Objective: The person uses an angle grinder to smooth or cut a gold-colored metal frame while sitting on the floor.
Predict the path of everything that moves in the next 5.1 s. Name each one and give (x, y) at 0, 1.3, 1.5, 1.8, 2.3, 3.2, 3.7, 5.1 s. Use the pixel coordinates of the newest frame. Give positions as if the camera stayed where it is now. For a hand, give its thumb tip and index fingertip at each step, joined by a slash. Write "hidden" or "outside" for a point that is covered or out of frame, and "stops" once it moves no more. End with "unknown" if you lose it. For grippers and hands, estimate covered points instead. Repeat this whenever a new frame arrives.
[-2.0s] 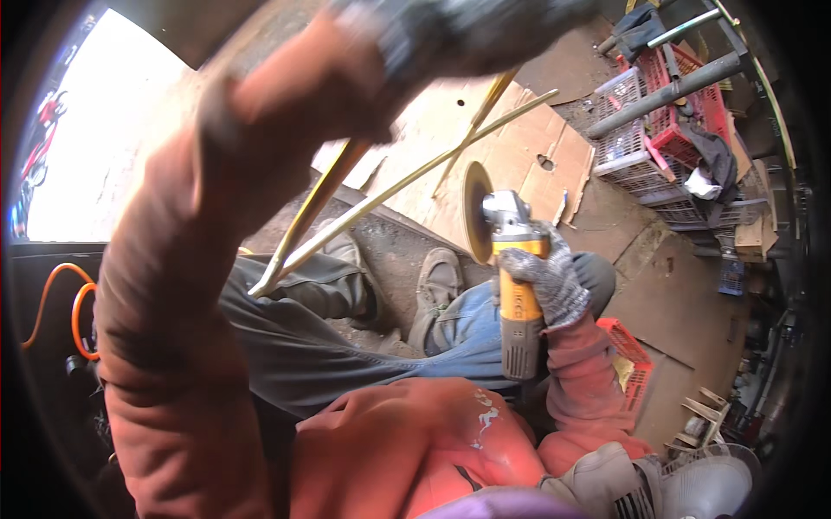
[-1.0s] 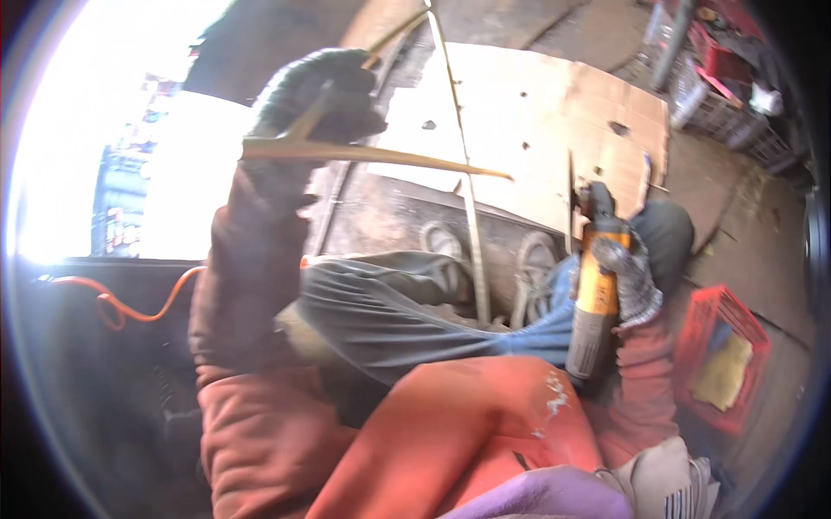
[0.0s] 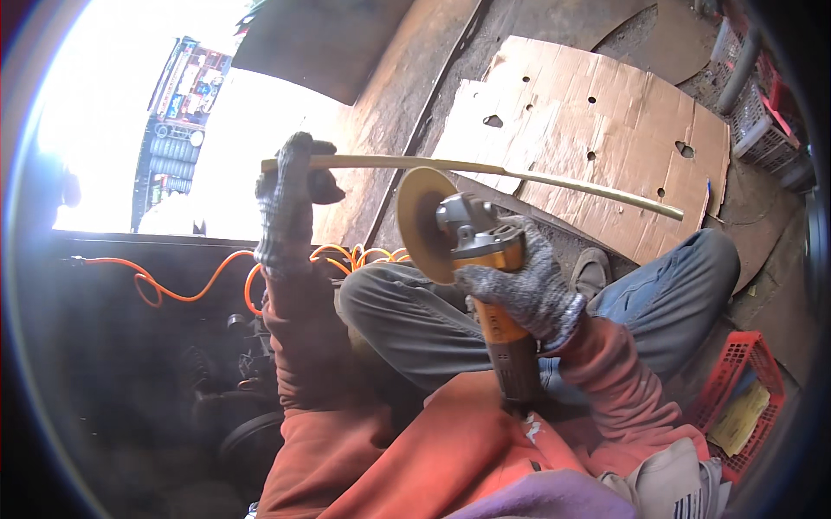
yellow and gray angle grinder: (488, 266) (461, 252) (495, 248) (472, 249) (477, 244) (479, 240) (476, 241) (649, 272)
gold metal tube frame: (474, 167) (477, 166) (474, 139) (482, 164) (477, 163) (487, 159) (515, 166) (481, 186)
left hand: (302, 137)/(326, 151) (300, 141)/(317, 132) (303, 137)/(314, 121) (302, 134)/(318, 115) (302, 132)/(319, 110) (312, 116)/(337, 92) (302, 123)/(332, 92) (490, 53)/(501, 86)
right hand: (465, 280)/(478, 239) (435, 273)/(458, 220) (473, 251)/(484, 221) (439, 271)/(466, 216) (450, 259)/(469, 212) (455, 259)/(477, 214) (449, 259)/(467, 209) (668, 230)/(649, 225)

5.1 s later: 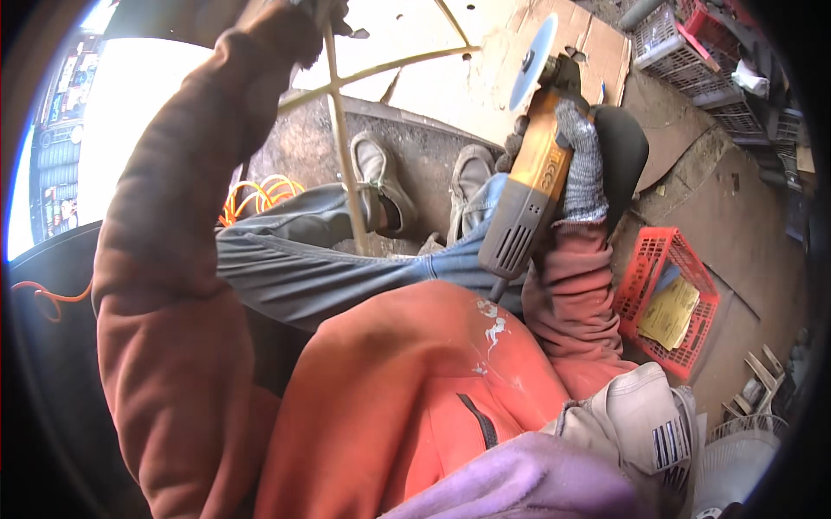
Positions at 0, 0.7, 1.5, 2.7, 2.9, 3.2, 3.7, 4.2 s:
yellow and gray angle grinder: (543, 156) (542, 162) (748, 176) (482, 74) (450, 60) (457, 70) (472, 77) (478, 88)
gold metal tube frame: (334, 86) (342, 70) (354, 59) (374, 9) (361, 24) (354, 30) (374, 22) (380, 16)
left hand: outside outside/(374, 6) (72, 107)/(111, 42) outside outside outside/(161, 7) outside/(173, 3) outside

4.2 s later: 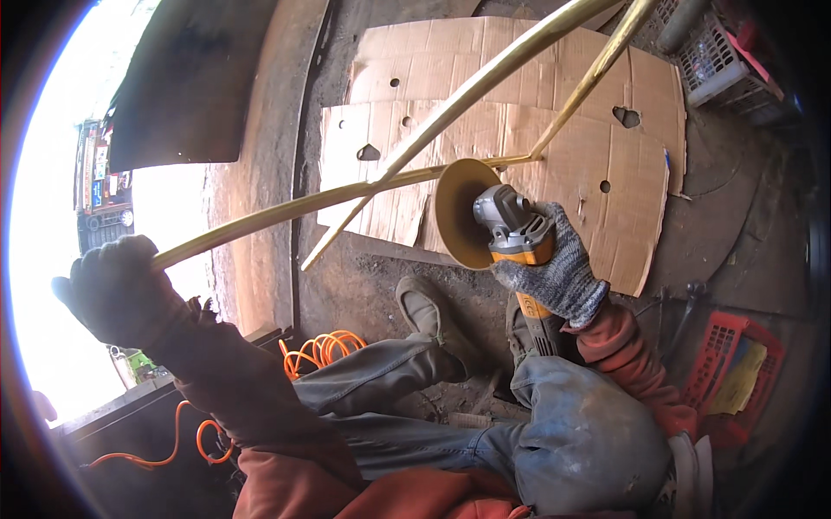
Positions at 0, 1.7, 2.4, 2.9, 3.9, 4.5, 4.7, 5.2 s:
yellow and gray angle grinder: (522, 250) (547, 224) (525, 230) (536, 232) (544, 236) (534, 242) (518, 243) (520, 234)
gold metal tube frame: (373, 187) (380, 186) (366, 196) (357, 202) (364, 206) (374, 207) stops
left hand: (113, 219)/(121, 256) (88, 263)/(113, 271) (110, 246)/(120, 261) (116, 255)/(126, 269) (111, 279)/(140, 289) (91, 316)/(120, 324) (90, 314)/(123, 314) (85, 323)/(119, 326)
right hand: (497, 269)/(522, 213) (526, 235)/(540, 202) (510, 253)/(524, 206) (517, 251)/(530, 213) (523, 250)/(535, 211) (516, 259)/(531, 212) (502, 266)/(517, 202) (508, 260)/(510, 199)

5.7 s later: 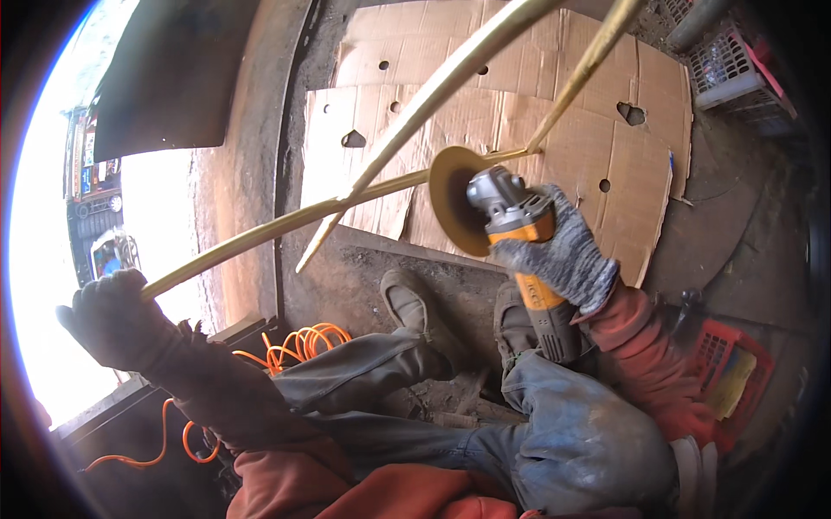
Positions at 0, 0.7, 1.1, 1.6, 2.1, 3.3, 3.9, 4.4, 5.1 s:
yellow and gray angle grinder: (519, 234) (491, 246) (544, 227) (539, 222) (551, 218) (542, 224) (514, 231) (512, 237) (528, 223)
gold metal tube frame: (344, 201) (327, 207) (335, 204) (325, 210) (324, 208) (338, 199) stops
left hand: (98, 273)/(113, 281) (121, 277)/(130, 285) (128, 267)/(130, 286) (123, 278)/(136, 291) (120, 269)/(131, 286) (139, 263)/(144, 271) (146, 260)/(148, 279) (149, 266)/(153, 277) (142, 270)/(146, 277)
right hand: (500, 254)/(516, 207) (473, 273)/(493, 213) (522, 235)/(539, 207) (520, 232)/(539, 202) (534, 220)/(550, 199) (525, 226)/(538, 202) (490, 246)/(511, 206) (494, 252)/(511, 213) (510, 226)/(531, 201)

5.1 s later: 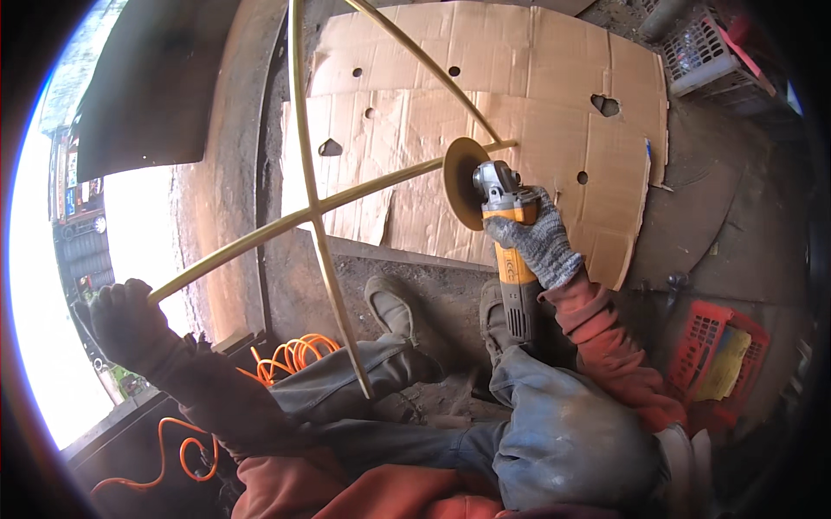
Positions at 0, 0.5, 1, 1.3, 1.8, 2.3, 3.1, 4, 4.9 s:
yellow and gray angle grinder: (506, 221) (483, 243) (481, 237) (432, 271) (479, 237) (508, 223) (458, 255) (493, 230) (481, 242)
left hand: (128, 288)/(132, 295) (89, 305)/(115, 322) (137, 270)/(143, 293) (134, 285)/(138, 294) (132, 292)/(135, 294) (103, 292)/(115, 297) (115, 277)/(126, 291) (130, 273)/(136, 290) (123, 283)/(131, 291)
right hand: (488, 225)/(508, 199) (461, 264)/(476, 214) (463, 256)/(476, 211) (424, 304)/(434, 225) (461, 257)/(476, 211) (492, 228)/(508, 199) (438, 280)/(456, 217) (480, 241)/(488, 204) (465, 264)/(475, 214)

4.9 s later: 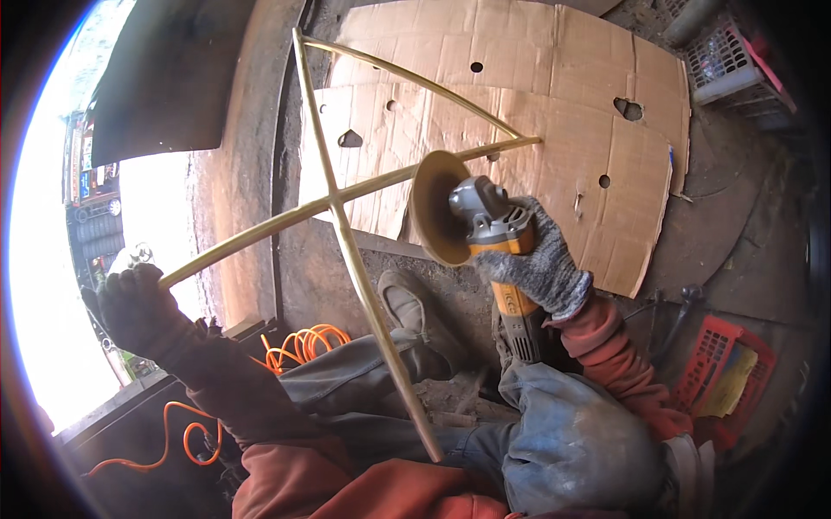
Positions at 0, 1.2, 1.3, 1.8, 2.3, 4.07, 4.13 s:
yellow and gray angle grinder: (499, 243) (527, 221) (518, 227) (533, 221) (531, 221) (733, 309) (752, 333)
gold metal tube frame: (334, 199) (322, 201) (319, 202) (321, 197) (325, 192) (256, 162) (256, 196)
left hand: (134, 271)/(142, 278) (133, 272)/(137, 274) (134, 268)/(138, 276) (136, 268)/(141, 274) (138, 263)/(143, 268) (54, 197)/(65, 193) (46, 218)/(64, 206)
right hand: (481, 265)/(494, 214) (505, 227)/(527, 199) (499, 232)/(520, 199) (512, 221)/(531, 198) (513, 221)/(531, 197) (701, 324)/(746, 284) (716, 341)/(772, 302)

